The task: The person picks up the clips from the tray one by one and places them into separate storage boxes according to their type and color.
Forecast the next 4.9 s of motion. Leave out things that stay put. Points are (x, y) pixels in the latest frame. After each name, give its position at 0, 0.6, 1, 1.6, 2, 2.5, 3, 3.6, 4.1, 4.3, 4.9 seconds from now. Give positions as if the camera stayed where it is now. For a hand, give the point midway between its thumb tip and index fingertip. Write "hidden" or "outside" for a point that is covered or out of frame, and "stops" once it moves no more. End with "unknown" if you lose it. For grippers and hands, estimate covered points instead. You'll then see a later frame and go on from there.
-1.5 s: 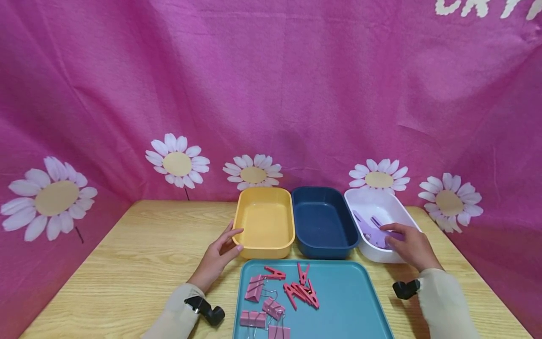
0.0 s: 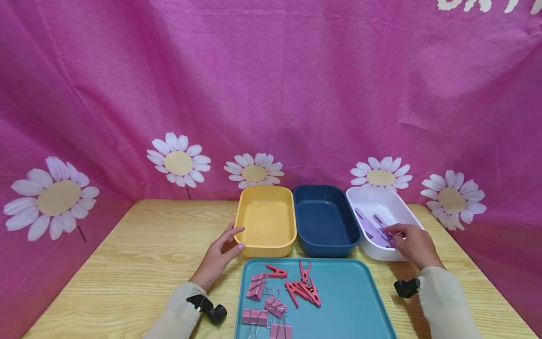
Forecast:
large purple clip: (375, 233) (373, 231) (360, 229) stops
right hand: (387, 231) (386, 223) (375, 216) (338, 228) (317, 249) (314, 271) (315, 284) (312, 290) (312, 289) (313, 289) (317, 284)

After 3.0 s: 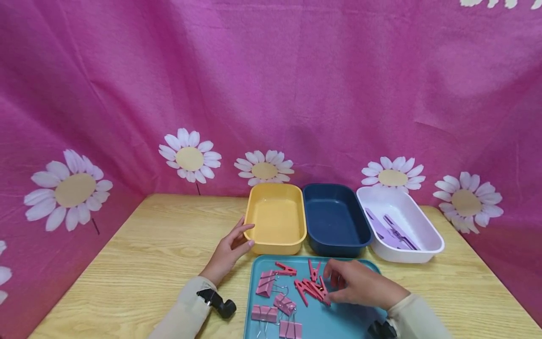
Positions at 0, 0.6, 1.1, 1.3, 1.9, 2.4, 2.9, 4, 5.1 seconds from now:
red clothespin: (323, 291) (322, 291) (320, 287) (321, 286) (321, 280) (327, 267) (334, 247) (343, 223) (345, 226)
right hand: (325, 283) (322, 289) (322, 288) (323, 288) (327, 283) (333, 269) (339, 251) (348, 226) (351, 228)

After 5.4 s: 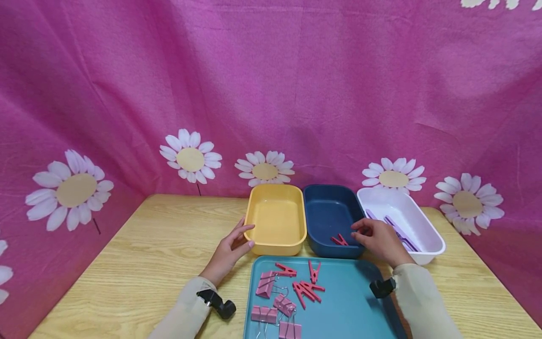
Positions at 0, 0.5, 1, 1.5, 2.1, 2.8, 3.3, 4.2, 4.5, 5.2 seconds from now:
right hand: (351, 229) (352, 228) (346, 228) (332, 233) (312, 247) (295, 264) (293, 268) (295, 269) (296, 269) (300, 261)

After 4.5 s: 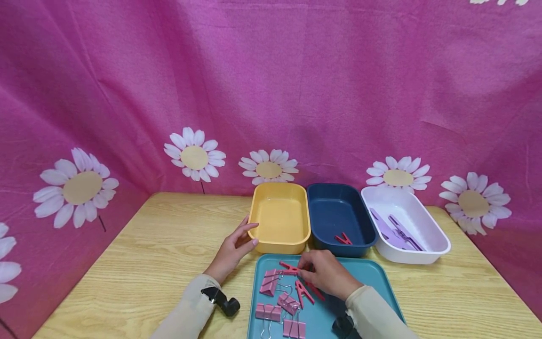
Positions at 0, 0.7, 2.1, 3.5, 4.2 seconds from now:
red clothespin: (290, 269) (294, 264) (306, 250) (330, 229) (339, 228)
right hand: (300, 268) (304, 259) (313, 244) (339, 229) (347, 229)

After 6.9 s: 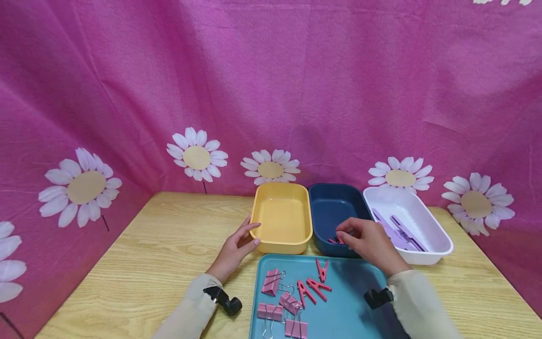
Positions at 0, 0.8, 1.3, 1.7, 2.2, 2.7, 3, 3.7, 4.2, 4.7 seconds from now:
red clothespin: (318, 287) (318, 287) (318, 287) (318, 287) (318, 287) (318, 288) (318, 288) (318, 284) (319, 276) (321, 263)
right hand: (338, 230) (315, 251) (311, 263) (309, 270) (308, 274) (309, 279) (309, 280) (309, 276) (313, 268) (314, 256)

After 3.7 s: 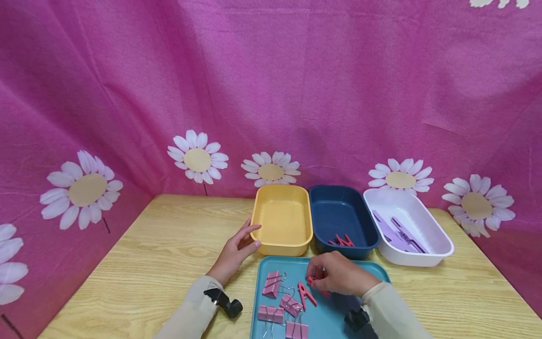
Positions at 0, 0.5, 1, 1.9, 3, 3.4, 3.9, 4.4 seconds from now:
red clothespin: (318, 285) (320, 277) (321, 264) (332, 247) (348, 233) (353, 229) (354, 228) (354, 233)
right hand: (310, 277) (314, 269) (315, 257) (326, 241) (343, 227) (346, 221) (350, 222) (352, 227)

